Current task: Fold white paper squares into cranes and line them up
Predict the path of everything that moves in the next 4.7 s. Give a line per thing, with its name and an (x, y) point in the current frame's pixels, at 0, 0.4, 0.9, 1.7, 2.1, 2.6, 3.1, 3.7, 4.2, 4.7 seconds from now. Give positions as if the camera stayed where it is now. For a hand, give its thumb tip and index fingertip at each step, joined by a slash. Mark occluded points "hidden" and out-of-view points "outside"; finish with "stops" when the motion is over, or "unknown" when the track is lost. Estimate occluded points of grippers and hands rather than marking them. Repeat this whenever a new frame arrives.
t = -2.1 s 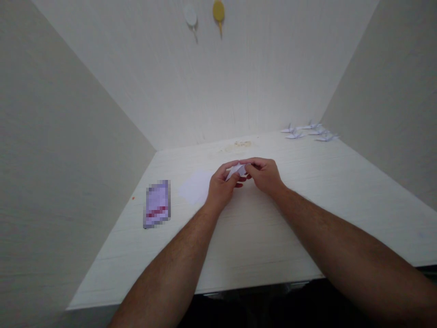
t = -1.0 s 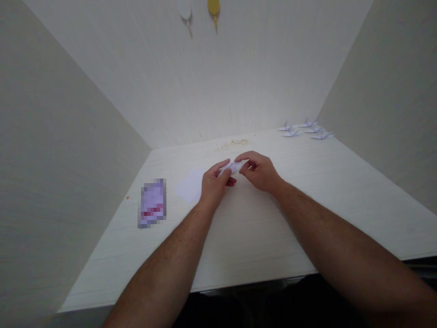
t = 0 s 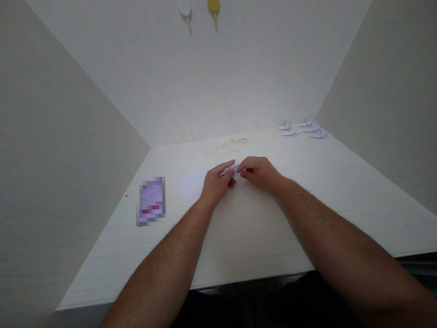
left hand: (235, 169)/(234, 161) (235, 169)/(234, 161) (236, 171)/(235, 162) (236, 172)/(236, 165) (236, 172)/(235, 167) (233, 168)/(233, 160) (234, 167)/(234, 166) (237, 170)/(236, 170) (237, 169)/(234, 166) (239, 173)/(237, 169)
right hand: (242, 174)/(237, 173) (240, 174)/(238, 174) (239, 171)/(243, 166) (237, 169)/(240, 165) (236, 172)/(239, 167) (235, 169)/(235, 166) (237, 165)/(238, 166) stops

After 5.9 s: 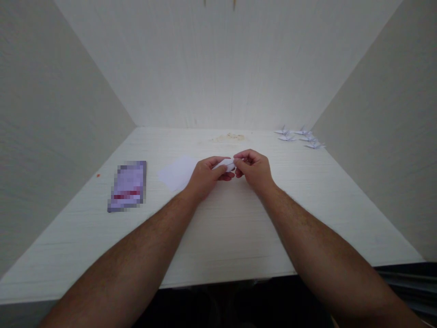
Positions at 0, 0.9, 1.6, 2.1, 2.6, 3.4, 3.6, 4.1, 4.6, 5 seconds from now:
left hand: (231, 167)/(232, 160) (232, 166)/(230, 164) (232, 164)/(229, 163) (232, 166)/(230, 157) (233, 167)/(229, 161) (231, 166)/(228, 157) (228, 162)/(224, 158) (225, 158)/(224, 167) (228, 162)/(228, 163) (224, 158)/(225, 167)
right hand: (233, 160)/(236, 160) (234, 161)/(234, 160) (233, 160)/(235, 161) (233, 160)/(235, 162) (233, 160)/(236, 162) (233, 159)/(235, 162) (232, 160)/(235, 164) (229, 164)/(234, 170) stops

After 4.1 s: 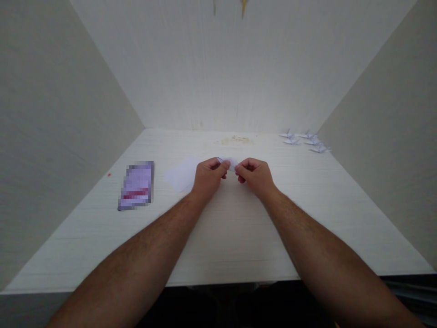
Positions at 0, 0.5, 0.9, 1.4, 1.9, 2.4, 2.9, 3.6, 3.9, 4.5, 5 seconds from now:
left hand: (230, 161)/(229, 169) (234, 165)/(233, 165) (229, 161)/(230, 169) (227, 158)/(226, 167) (233, 165)/(232, 160) (236, 168)/(231, 157) (234, 166)/(234, 163) (236, 169)/(231, 157) (235, 173)/(234, 167) (233, 164)/(230, 163) (234, 166)/(231, 168)
right hand: (235, 167)/(238, 172) (235, 166)/(239, 170) (235, 166)/(239, 171) (231, 171)/(236, 173) (236, 168)/(241, 174) (235, 168)/(240, 175) (236, 165)/(240, 175) (237, 161)/(242, 173) (239, 163)/(241, 164) (237, 166)/(241, 168) (237, 166)/(241, 169)

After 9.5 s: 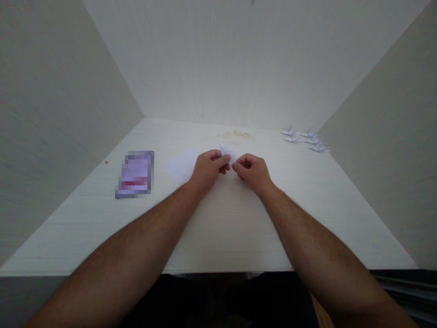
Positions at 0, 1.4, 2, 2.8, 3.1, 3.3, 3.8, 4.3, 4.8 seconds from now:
left hand: (232, 157)/(226, 162) (237, 165)/(231, 168) (238, 163)/(232, 167) (238, 169)/(232, 173) (240, 169)/(231, 173) (237, 164)/(232, 168) (235, 163)/(230, 167) stops
right hand: (232, 165)/(237, 168) (235, 158)/(241, 160) (233, 159)/(241, 163) (233, 158)/(239, 164) (236, 156)/(242, 166) (236, 156)/(243, 166) (239, 155)/(242, 162) (240, 153)/(242, 157) (251, 146)/(244, 153)

